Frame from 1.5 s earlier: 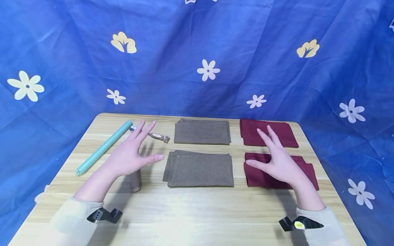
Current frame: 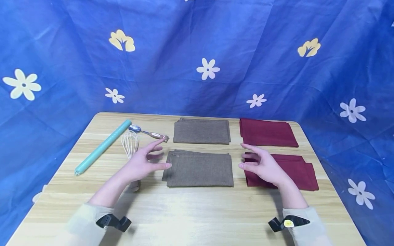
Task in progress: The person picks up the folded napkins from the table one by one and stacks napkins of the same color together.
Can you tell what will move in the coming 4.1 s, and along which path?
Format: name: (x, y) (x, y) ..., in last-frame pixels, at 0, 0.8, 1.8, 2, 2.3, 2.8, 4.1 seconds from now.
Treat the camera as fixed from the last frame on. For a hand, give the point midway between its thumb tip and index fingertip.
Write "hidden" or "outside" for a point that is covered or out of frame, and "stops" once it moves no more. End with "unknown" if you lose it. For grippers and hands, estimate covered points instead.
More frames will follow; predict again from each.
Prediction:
folded grey-brown napkin: (199, 169) (199, 168) (201, 172) (201, 172) (201, 172) (201, 169) (204, 145)
left hand: (157, 151) (159, 160) (162, 167) (162, 167) (160, 165) (160, 161) (165, 139)
right hand: (231, 155) (221, 164) (220, 168) (219, 169) (219, 167) (220, 164) (224, 141)

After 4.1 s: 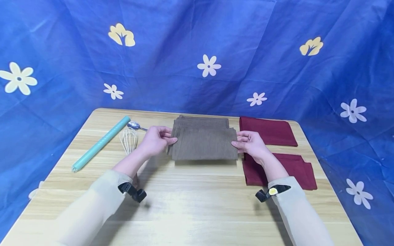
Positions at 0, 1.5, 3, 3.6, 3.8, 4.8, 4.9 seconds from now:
folded grey-brown napkin: (204, 143) (203, 126) stops
left hand: (164, 136) (166, 120) stops
right hand: (223, 139) (218, 123) (218, 126) stops

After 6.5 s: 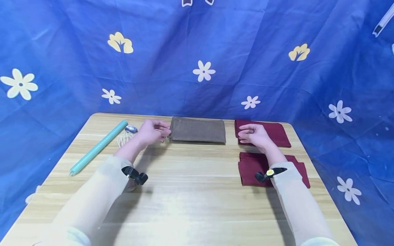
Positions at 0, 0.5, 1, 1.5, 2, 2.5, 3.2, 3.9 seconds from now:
left hand: (159, 130) (168, 135) (180, 145) (193, 150) (207, 157) (220, 160) (230, 162) (235, 166)
right hand: (230, 131) (242, 135) (256, 141) (272, 148) (285, 154) (292, 160) (291, 166) (287, 171)

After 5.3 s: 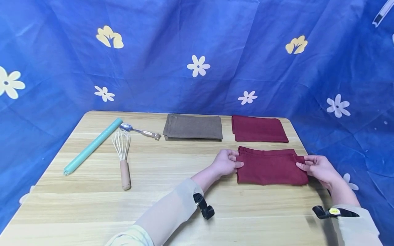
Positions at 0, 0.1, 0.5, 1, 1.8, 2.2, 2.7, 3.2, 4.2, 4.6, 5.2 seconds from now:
folded burgundy napkin: (272, 167) (271, 165) (270, 160) (268, 151) (263, 142) (262, 137) (261, 131) stops
left hand: (232, 160) (232, 160) (231, 154) (230, 146) (227, 135) (226, 132) (226, 127) (224, 130) (225, 128) (224, 129) (221, 121)
right hand: (287, 164) (287, 163) (287, 154) (285, 147) (279, 138) (277, 134) (275, 128) (275, 130) (276, 128) (277, 130) (283, 127)

